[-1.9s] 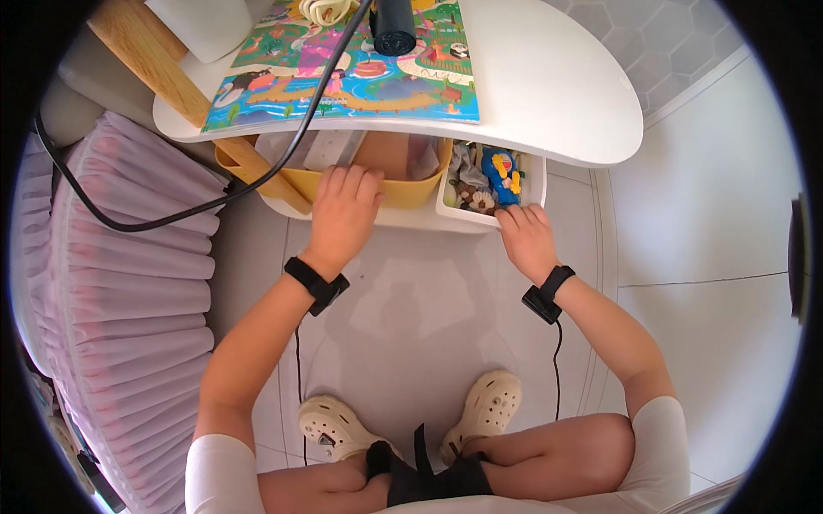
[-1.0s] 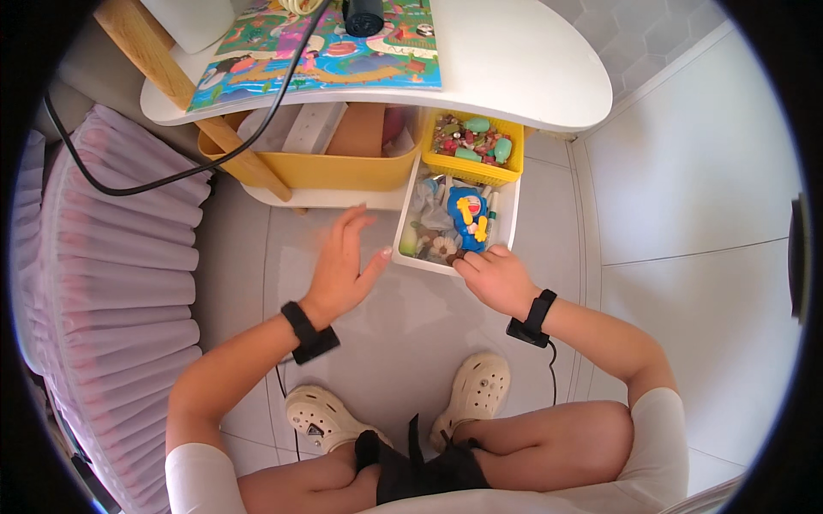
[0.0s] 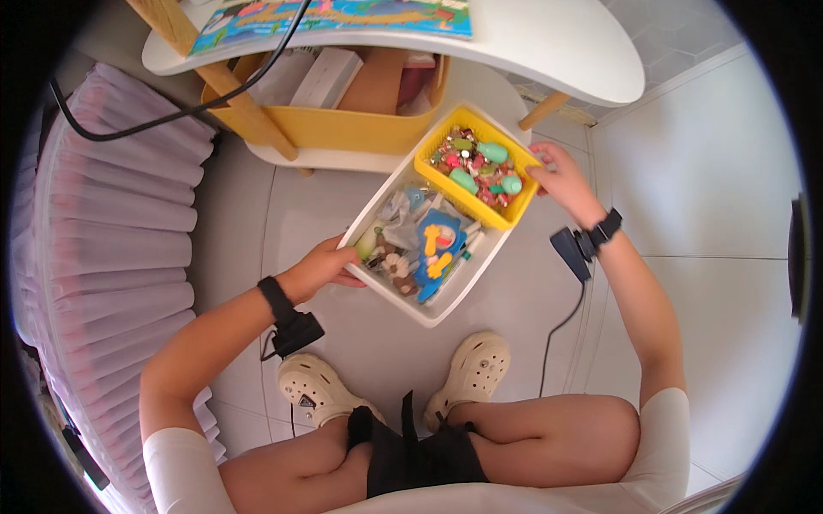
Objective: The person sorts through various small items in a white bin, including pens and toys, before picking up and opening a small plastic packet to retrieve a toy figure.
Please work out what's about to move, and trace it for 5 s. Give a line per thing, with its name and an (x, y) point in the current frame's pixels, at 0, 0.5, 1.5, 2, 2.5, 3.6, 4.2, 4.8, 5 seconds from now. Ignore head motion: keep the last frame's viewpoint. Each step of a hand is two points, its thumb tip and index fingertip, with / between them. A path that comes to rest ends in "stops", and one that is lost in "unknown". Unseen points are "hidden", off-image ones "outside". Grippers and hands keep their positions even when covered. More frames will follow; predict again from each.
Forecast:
white plastic bin: (444, 215) (391, 274) (386, 276) stops
small yellow basket of beads: (476, 168) (476, 168) (431, 261) (428, 261) (423, 264) (534, 253) (515, 248) stops
blue cartoon toy figure: (437, 251) (437, 251) (437, 251) (437, 251) hidden (378, 290) (364, 296) (362, 288) (378, 294)
left hand: (358, 256)/(369, 242) (306, 287)/(324, 261) (322, 259)/(325, 236) (419, 282)/(411, 277) (402, 283)/(401, 283) (369, 317)/(392, 285) (357, 322)/(378, 280) (382, 310)/(367, 256) (374, 298)/(379, 267)
right hand: (527, 166)/(529, 144) (483, 271)/(488, 258) (459, 278)/(462, 259) (466, 274)/(465, 248) (457, 282)/(458, 248) (545, 264)/(542, 247) (521, 264)/(507, 256) (389, 289)/(386, 264) (390, 287)/(388, 268)

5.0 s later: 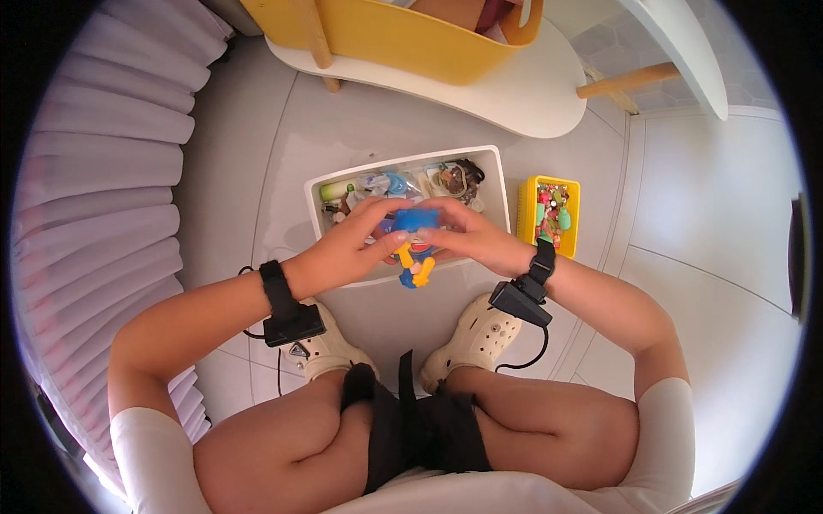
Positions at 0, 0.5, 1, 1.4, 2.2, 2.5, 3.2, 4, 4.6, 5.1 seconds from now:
blue cartoon toy figure: (415, 239) (486, 264) (530, 250) (533, 224) (516, 195) stops
grey fabric bow hair clip: (370, 196) (370, 196) (374, 206) (370, 208) (375, 207) (378, 208) (467, 175) (538, 97) stops
left hand: (402, 241)/(410, 205) (358, 247)/(383, 221) (353, 237)/(373, 220) (342, 244)/(359, 232) (345, 248)/(367, 228) (351, 247)/(372, 224) (398, 226)/(449, 201) (334, 235)/(352, 215) (334, 219)/(341, 217) (331, 220)/(342, 216)
right hand: (424, 231)/(416, 207) (481, 269)/(469, 236) (523, 268)/(527, 233) (525, 238)/(536, 204) (512, 211)/(520, 179) (525, 213)/(528, 181) (483, 188)/(487, 166) (450, 215)/(444, 196) (451, 232)/(442, 217) (457, 233)/(448, 216)

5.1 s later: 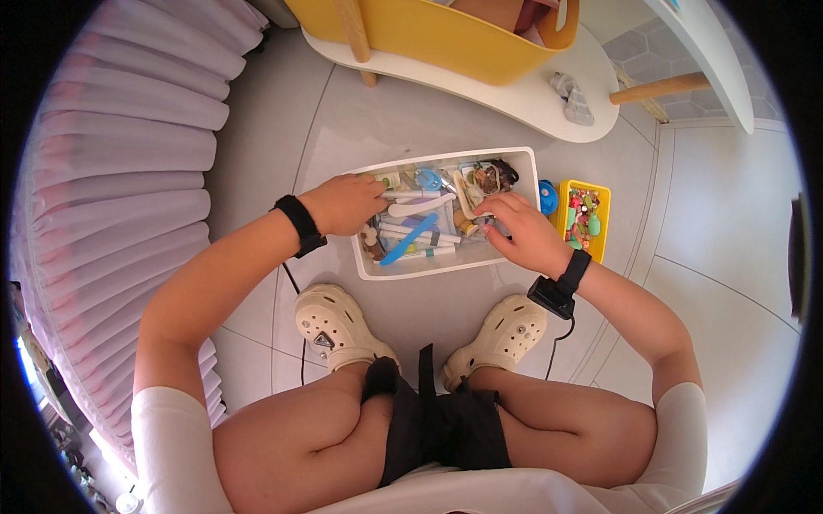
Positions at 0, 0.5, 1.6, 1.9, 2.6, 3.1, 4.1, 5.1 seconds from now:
brown flower hair clip: (370, 239) (371, 240) (435, 222) (442, 223) (442, 229) (440, 235) (562, 113) (553, 84)
left hand: (364, 212)/(375, 209) (360, 227)/(373, 216) (434, 229)/(462, 190) (428, 245)/(432, 211) (415, 241)/(427, 214) (419, 251)/(423, 209) (380, 234)/(394, 198) (383, 235)/(398, 219)
right hand: (489, 231)/(481, 213) (492, 231)/(483, 213) (452, 226)/(442, 204) (461, 224)/(450, 199) (475, 238)/(459, 215) (481, 240)/(465, 220) (575, 144)/(574, 128) (573, 126)/(579, 115)

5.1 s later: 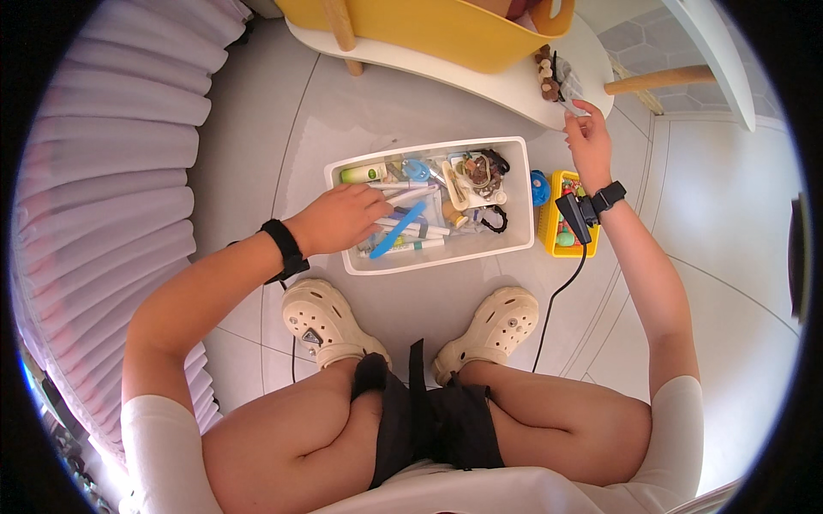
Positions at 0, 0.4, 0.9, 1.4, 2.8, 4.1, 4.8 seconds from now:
white curved hair clip: (409, 194) (430, 188) (473, 140) (577, 69) stops
left hand: (369, 228)/(385, 211) (384, 194)/(397, 189) (399, 195)/(406, 172) (423, 197)/(435, 192) (440, 191)/(460, 177) (399, 212)/(402, 207) (387, 220)/(389, 209)
right hand: (565, 116)/(571, 104) (501, 165)/(501, 141) (502, 160)/(498, 147) (578, 94)/(582, 69) (570, 121)/(563, 104) (496, 196)/(481, 180) (488, 204)/(456, 174)

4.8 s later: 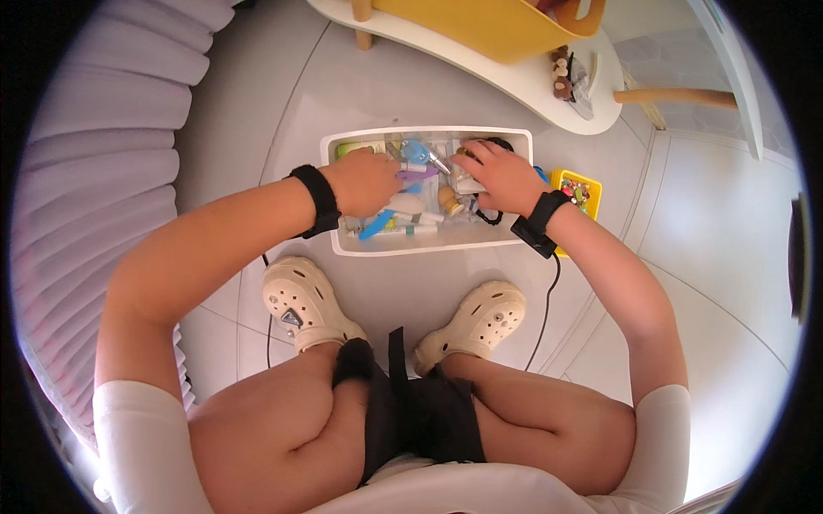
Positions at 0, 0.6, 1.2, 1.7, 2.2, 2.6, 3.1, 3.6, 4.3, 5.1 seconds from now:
white card with hair accessories: (468, 173) (479, 174) (481, 171) (482, 163) (485, 164) (482, 166) (485, 165) (475, 171) (474, 165) (480, 159)
left hand: (380, 201)/(384, 189) (371, 207)/(372, 196) (371, 207)/(373, 196) (371, 205)/(374, 192) (416, 201)/(423, 190) (448, 206)/(461, 189) (453, 216)/(478, 183) (433, 198)/(460, 184) (419, 207)/(434, 190) (420, 210)/(436, 191)
right hand: (485, 195)/(457, 162) (498, 171)/(476, 149) (496, 165)/(474, 144) (504, 148)/(483, 130) (498, 154)/(482, 135) (490, 157)/(479, 137) (489, 166)/(478, 137) (482, 199)/(463, 149) (483, 193)/(456, 164) (488, 182)/(466, 158)

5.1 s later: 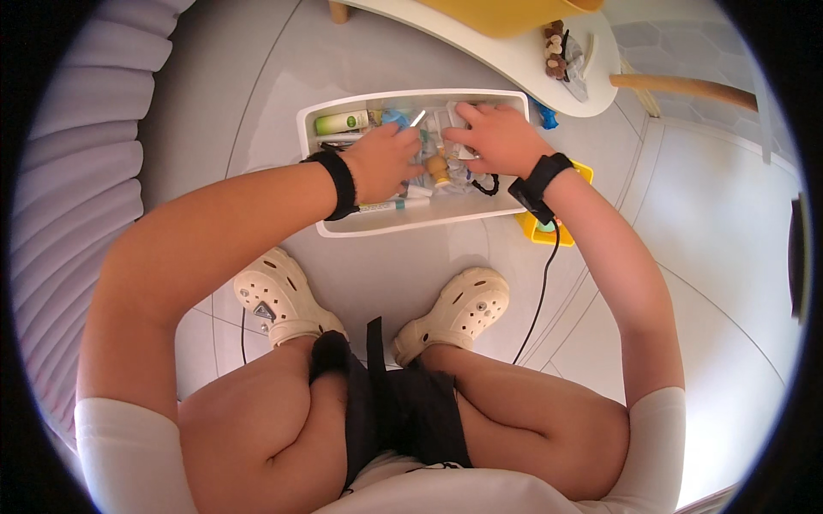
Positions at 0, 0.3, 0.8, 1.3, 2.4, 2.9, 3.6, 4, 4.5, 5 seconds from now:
black braided hair tie: (484, 182) (484, 182) (484, 182) (484, 182) (484, 182) (466, 174) (472, 170) (476, 171) (500, 142) (530, 128)
small clear plastic packet: hidden hidden hidden hidden (483, 186) (462, 187) stops
left hand: (398, 192)/(415, 172) (399, 191)/(417, 170) (399, 191)/(417, 169) (393, 189)/(411, 167) (339, 189)/(355, 175) (338, 174)/(347, 167) (350, 172)/(363, 156) (344, 168)/(361, 157) stops
right hand: (471, 162)/(448, 136) (465, 167)/(442, 143) (466, 165)/(444, 142) (466, 163)/(441, 133) (508, 199)/(508, 187) (490, 186)/(480, 189) (490, 170)/(488, 167) (498, 167)/(497, 166) (501, 141)/(504, 147) (521, 118)/(520, 135)

